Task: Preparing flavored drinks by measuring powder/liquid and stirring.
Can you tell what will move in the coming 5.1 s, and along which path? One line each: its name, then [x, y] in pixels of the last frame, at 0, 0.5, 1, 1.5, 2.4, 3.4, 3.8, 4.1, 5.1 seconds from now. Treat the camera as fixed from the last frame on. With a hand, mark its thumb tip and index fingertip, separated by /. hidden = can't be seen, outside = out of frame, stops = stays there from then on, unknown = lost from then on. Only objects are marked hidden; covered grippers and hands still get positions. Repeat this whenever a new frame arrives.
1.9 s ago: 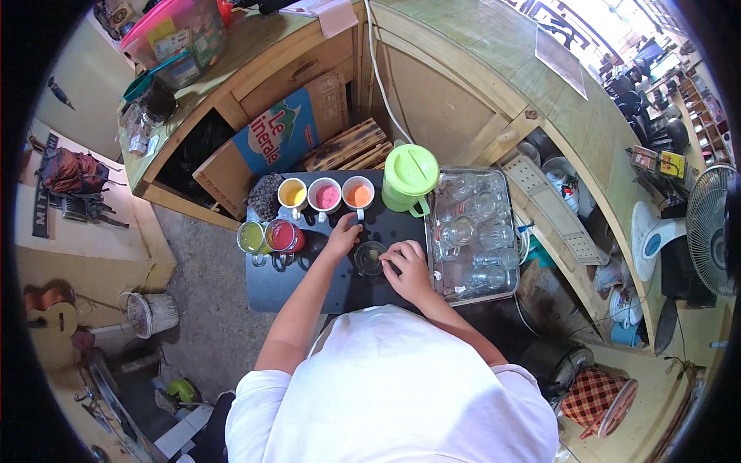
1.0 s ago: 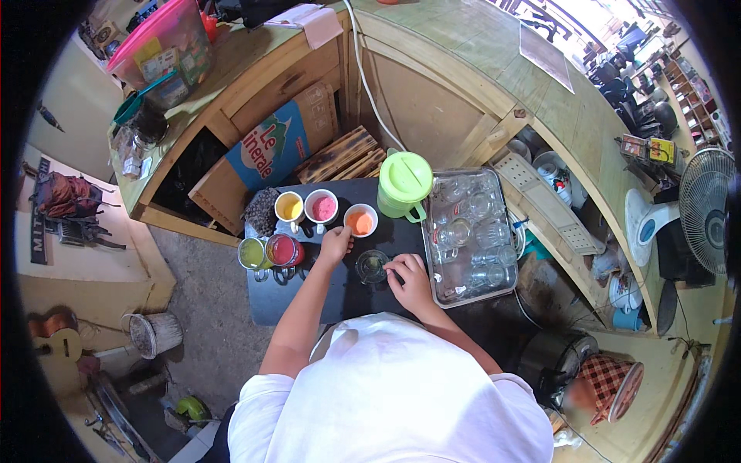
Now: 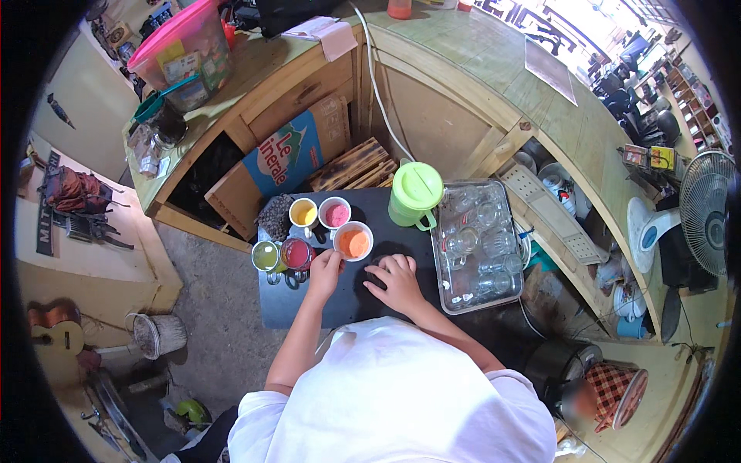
white mug of orange powder: [353, 241] [359, 241] [361, 236] [362, 232] [380, 236] [382, 239] [379, 240] [375, 244] [349, 255]
metal spoon: hidden hidden [393, 265] [461, 226] [410, 242] [417, 252] [419, 248] [419, 246] [425, 250]
left hand: [337, 252]/[343, 261] [343, 252]/[348, 262] [343, 249]/[349, 258] [343, 246]/[348, 259] [361, 252]/[348, 267] [364, 253]/[356, 267] [362, 255]/[360, 266] [360, 256]/[358, 271] [337, 265]/[341, 278]
right hand: [369, 284]/[370, 271] [381, 275]/[387, 274] [395, 263]/[396, 261] [505, 235]/[492, 230] [431, 265]/[432, 258] [450, 246]/[437, 248] [459, 236]/[443, 239] [458, 234]/[443, 237] [470, 244]/[454, 247]

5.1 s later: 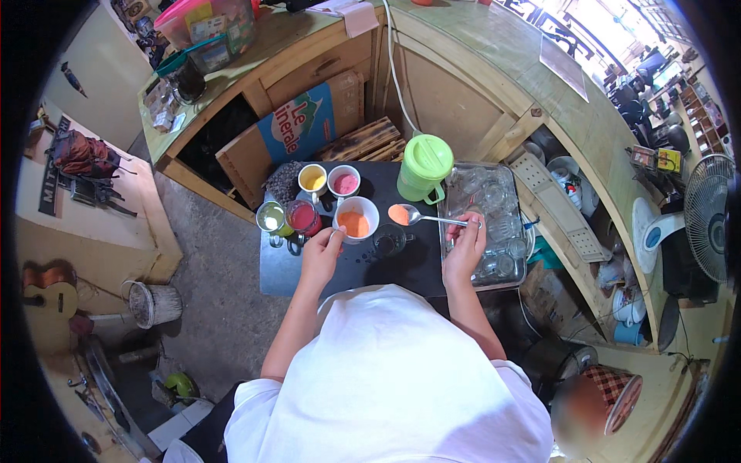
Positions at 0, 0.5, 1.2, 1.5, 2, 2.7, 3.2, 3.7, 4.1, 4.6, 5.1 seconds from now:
white mug of orange powder: [355, 219] [348, 220] [377, 220] [378, 218] [383, 218] stops
metal spoon: [432, 219] [405, 240] [412, 224] [401, 228] [407, 227] [411, 216] [406, 219] [401, 220] [403, 207] [408, 206] [409, 201]
left hand: [342, 229]/[345, 244] [335, 230]/[337, 245] [358, 233]/[357, 245] [362, 233]/[353, 246] [365, 232]/[359, 245] [368, 229]/[356, 242] [361, 222]/[358, 238] [361, 220]/[356, 240] [360, 219]/[356, 239] [362, 221]/[362, 235] [363, 221]/[362, 235]
right hand: [477, 216]/[461, 218] [419, 246]/[419, 243] [429, 236]/[427, 232] [413, 248]/[412, 240] [415, 242]/[416, 237] [442, 220]/[430, 222] [428, 227]/[417, 222] [418, 229]/[416, 228] [421, 209]/[416, 209] [427, 204]/[421, 204] [428, 195]/[421, 196]

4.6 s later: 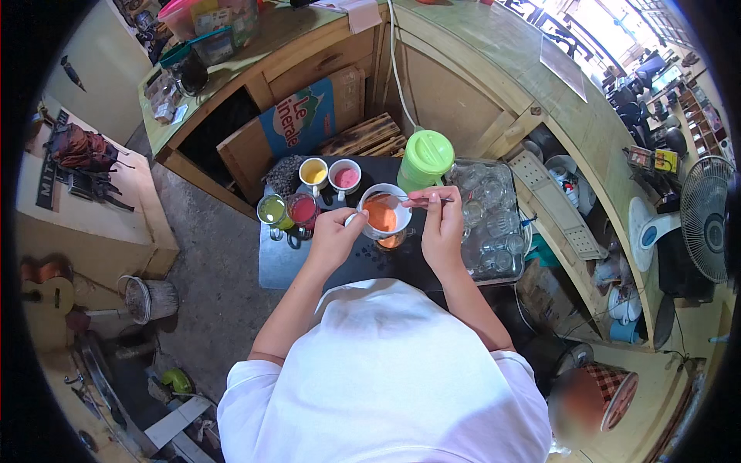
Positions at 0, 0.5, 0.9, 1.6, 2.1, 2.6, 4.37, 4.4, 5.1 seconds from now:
white mug of orange powder: [383, 210] [385, 210] [383, 207] [387, 205] [390, 209] [390, 210] [373, 207] [371, 206] [373, 188]
metal spoon: [410, 199] [411, 194] [408, 209] [414, 204] [416, 206] [413, 212] [430, 208] [430, 208] [398, 235]
left hand: [364, 213]/[363, 227] [364, 213]/[364, 228] [361, 211]/[361, 227] [366, 211]/[357, 229] [371, 214]/[359, 229] [372, 216]/[365, 229] [355, 214]/[356, 227] [353, 213]/[354, 227] [359, 194]/[363, 211]
right hand: [429, 196]/[423, 197] [430, 188]/[423, 189] [424, 209]/[419, 209] [442, 206]/[436, 204] [445, 202]/[437, 202] [442, 209]/[433, 209] [470, 200]/[460, 200] [473, 201]/[463, 201] [403, 245]/[403, 239]

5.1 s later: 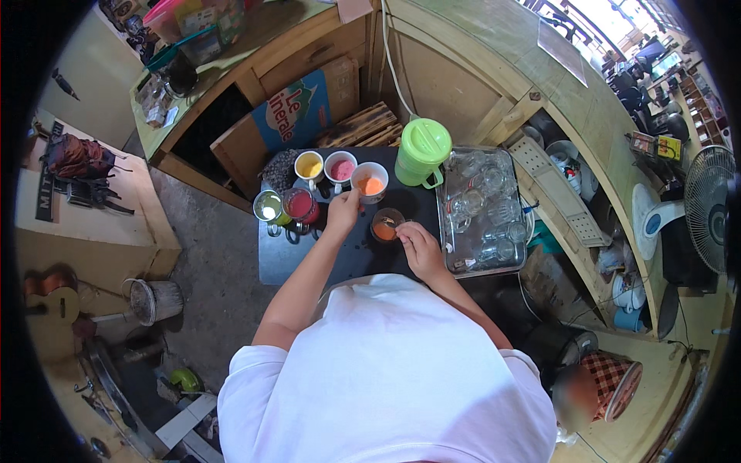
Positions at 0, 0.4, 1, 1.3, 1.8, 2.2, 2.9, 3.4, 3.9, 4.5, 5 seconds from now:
clear glass mug: [387, 226] [387, 226] [387, 226] [387, 228] [386, 231] [377, 240] [367, 229] stops
green lidded pitcher: [423, 152] [423, 152] [423, 152] [423, 152] [423, 152] [423, 152] [423, 152] [422, 155] [425, 192] [420, 233] [408, 241]
left hand: [356, 188]/[361, 204] [366, 185]/[370, 200] [370, 187]/[367, 195] [362, 204]/[356, 199] [374, 258]/[377, 259] [362, 263]/[364, 258] [358, 248]/[348, 235] [357, 249]/[349, 236] [353, 247]/[348, 233] stops
right hand: [402, 239]/[401, 233] [394, 247]/[392, 241] [397, 244]/[394, 234] [399, 238]/[396, 226] [399, 229]/[401, 219] [383, 251]/[395, 243] [445, 181]/[458, 176] [429, 155]/[444, 157] [437, 199]/[441, 190] [434, 241]/[439, 219] [411, 238]/[429, 221]

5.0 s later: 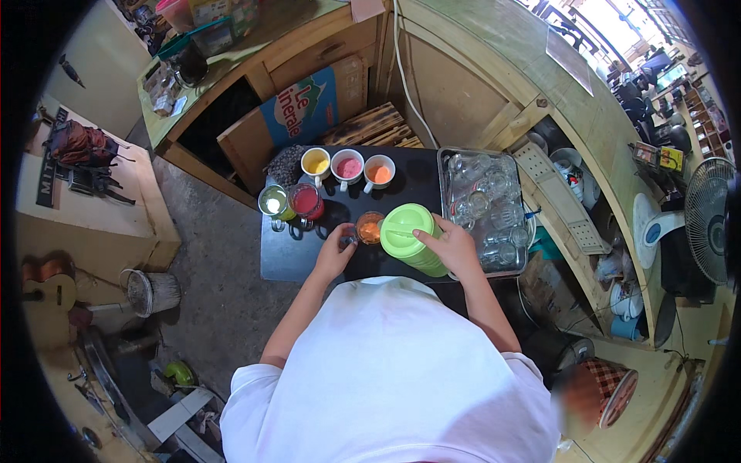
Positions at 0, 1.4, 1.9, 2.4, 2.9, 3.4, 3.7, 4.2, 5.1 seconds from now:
clear glass mug: [370, 228] [371, 228] [371, 227] [370, 227] [370, 227] [370, 226] [371, 219] [374, 208] [375, 208]
green lidded pitcher: [415, 238] [413, 244] [413, 243] [414, 244] [414, 243] [414, 241] [416, 234] [418, 223] [418, 224]
left hand: [355, 245]/[351, 226] [355, 239]/[354, 228] [356, 240]/[354, 228] [356, 240]/[354, 229] [355, 239]/[353, 229] [354, 235]/[351, 239] [357, 230]/[354, 234] [360, 220]/[358, 225] [361, 219]/[358, 226]
right hand: [416, 236]/[434, 220] [402, 228]/[425, 228] [401, 226]/[424, 229] [400, 224]/[425, 232] [399, 224]/[424, 231] [400, 220]/[423, 228] [401, 212]/[425, 221] [402, 199]/[426, 208] [400, 197]/[424, 206]

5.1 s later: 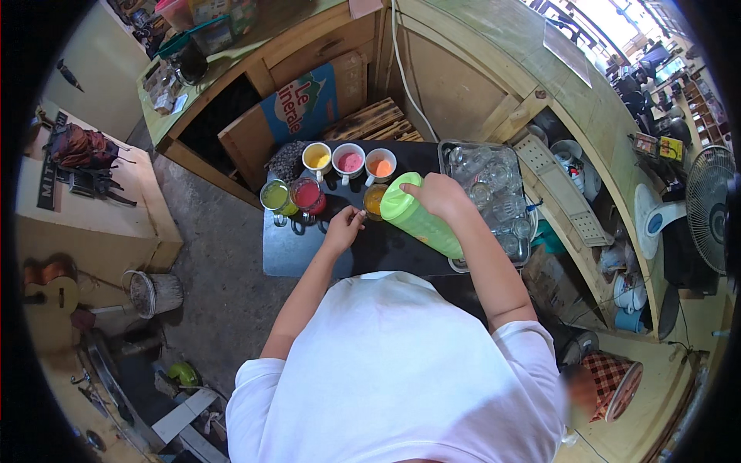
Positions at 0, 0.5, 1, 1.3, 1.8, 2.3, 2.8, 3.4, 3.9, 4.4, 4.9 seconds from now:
green lidded pitcher: [420, 215] [421, 216] [420, 215] [420, 216] [419, 219] [421, 205] [427, 159] [424, 144] stops
left hand: [363, 213]/[360, 220] [363, 213]/[360, 219] [363, 213]/[360, 219] [364, 212]/[361, 220] [363, 213]/[361, 220] [364, 213]/[362, 218] [363, 212]/[362, 218] [364, 212]/[365, 216] [364, 215]/[364, 219] [384, 224]/[365, 223] [382, 225]/[370, 222]
right hand: [402, 188]/[426, 198] [401, 187]/[425, 198] [401, 187]/[425, 198] [403, 189]/[427, 201] [412, 196]/[431, 208] [434, 198]/[438, 193] [445, 161]/[448, 159] [399, 199]/[404, 188] [387, 199]/[390, 195] [386, 201]/[382, 194] [384, 209]/[382, 204]

